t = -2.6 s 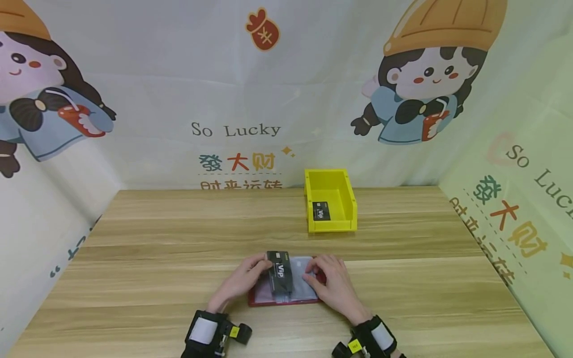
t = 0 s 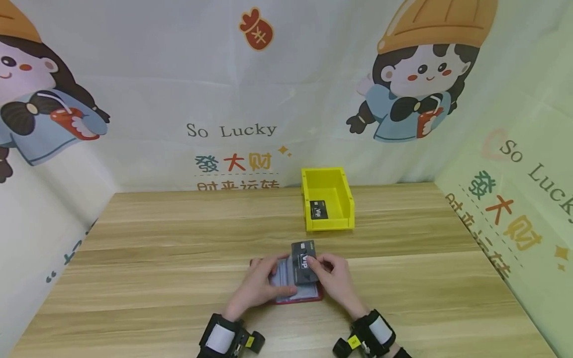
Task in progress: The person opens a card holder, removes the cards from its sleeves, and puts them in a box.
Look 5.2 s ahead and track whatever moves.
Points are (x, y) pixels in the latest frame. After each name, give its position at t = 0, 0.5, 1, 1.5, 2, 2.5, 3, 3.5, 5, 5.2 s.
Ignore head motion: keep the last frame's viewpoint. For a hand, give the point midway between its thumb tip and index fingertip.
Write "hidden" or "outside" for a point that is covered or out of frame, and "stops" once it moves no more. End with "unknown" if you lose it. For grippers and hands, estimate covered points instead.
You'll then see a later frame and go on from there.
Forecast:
black VIP card: (304, 263) (314, 242) (322, 215) (323, 197) (321, 197) (319, 201) (318, 204) (319, 206) stops
right hand: (301, 258) (310, 240) (319, 217) (320, 203) (317, 200) (314, 200) stops

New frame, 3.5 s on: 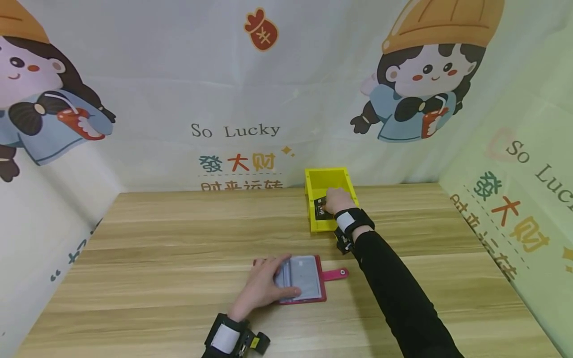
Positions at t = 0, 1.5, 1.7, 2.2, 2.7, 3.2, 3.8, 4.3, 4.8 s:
right hand: (316, 204) (314, 200) (315, 201) (309, 214) (297, 244) (294, 252) (293, 256) stops

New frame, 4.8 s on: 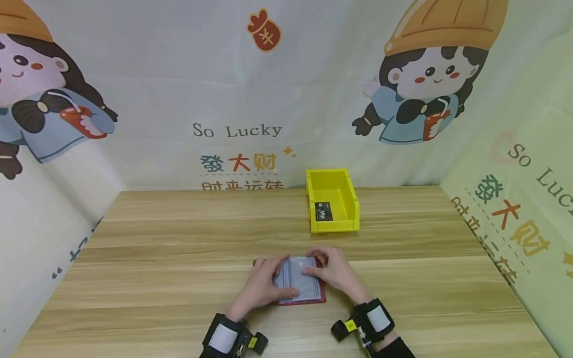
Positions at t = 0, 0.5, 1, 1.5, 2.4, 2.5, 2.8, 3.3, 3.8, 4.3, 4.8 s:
left hand: (287, 267) (287, 267) (285, 263) (283, 264) (276, 257) (271, 260) (264, 259) (259, 255) (270, 269) (283, 266) (284, 270)
right hand: (296, 257) (296, 256) (301, 261) (300, 265) (283, 278) (282, 281) (278, 280) (285, 271) (299, 265) stops

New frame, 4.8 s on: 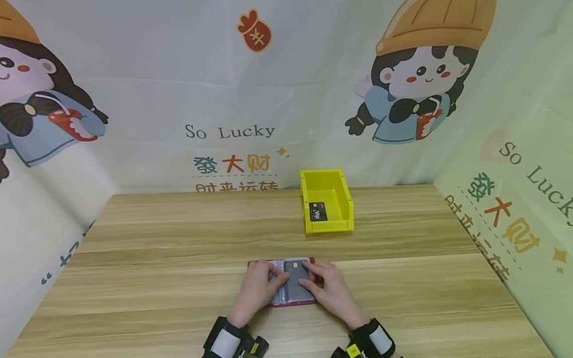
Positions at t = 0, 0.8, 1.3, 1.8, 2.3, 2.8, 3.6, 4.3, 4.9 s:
plain black chip card: (297, 279) (293, 279) (290, 279) (288, 279) (281, 278) (274, 275) (289, 272) (296, 271) (299, 263)
left hand: (279, 271) (276, 270) (273, 270) (270, 268) (264, 264) (260, 262) (272, 261) (277, 261) (284, 264)

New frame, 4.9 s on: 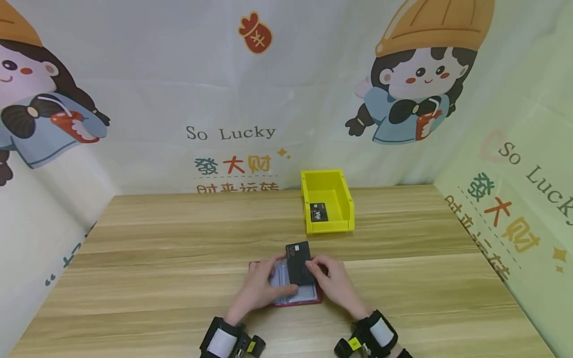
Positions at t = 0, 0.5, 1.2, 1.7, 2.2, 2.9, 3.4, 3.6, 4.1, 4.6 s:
plain black chip card: (300, 264) (307, 248) (321, 221) (322, 205) (322, 197) (320, 198) (318, 204) (318, 206) (318, 209) (316, 212)
right hand: (299, 261) (306, 248) (319, 223) (320, 208) (320, 200) (317, 200) (312, 202) (313, 203) (315, 208) (316, 213)

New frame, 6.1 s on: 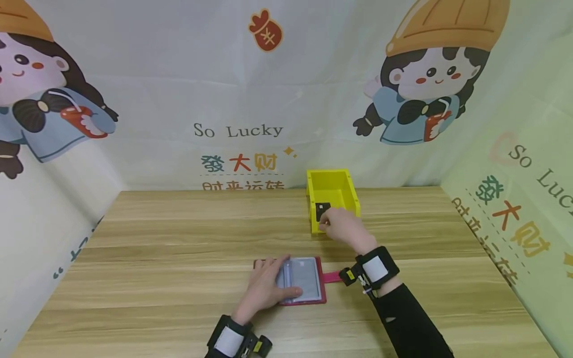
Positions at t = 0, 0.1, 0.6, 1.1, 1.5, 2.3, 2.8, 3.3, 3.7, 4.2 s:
left hand: (288, 267) (288, 267) (287, 266) (287, 267) (287, 267) (287, 267) (287, 267) (287, 264) (279, 262) (274, 254)
right hand: (310, 224) (307, 230) (296, 254) (294, 257) (296, 258) (296, 258) (296, 257) (299, 257) (301, 267) (291, 267)

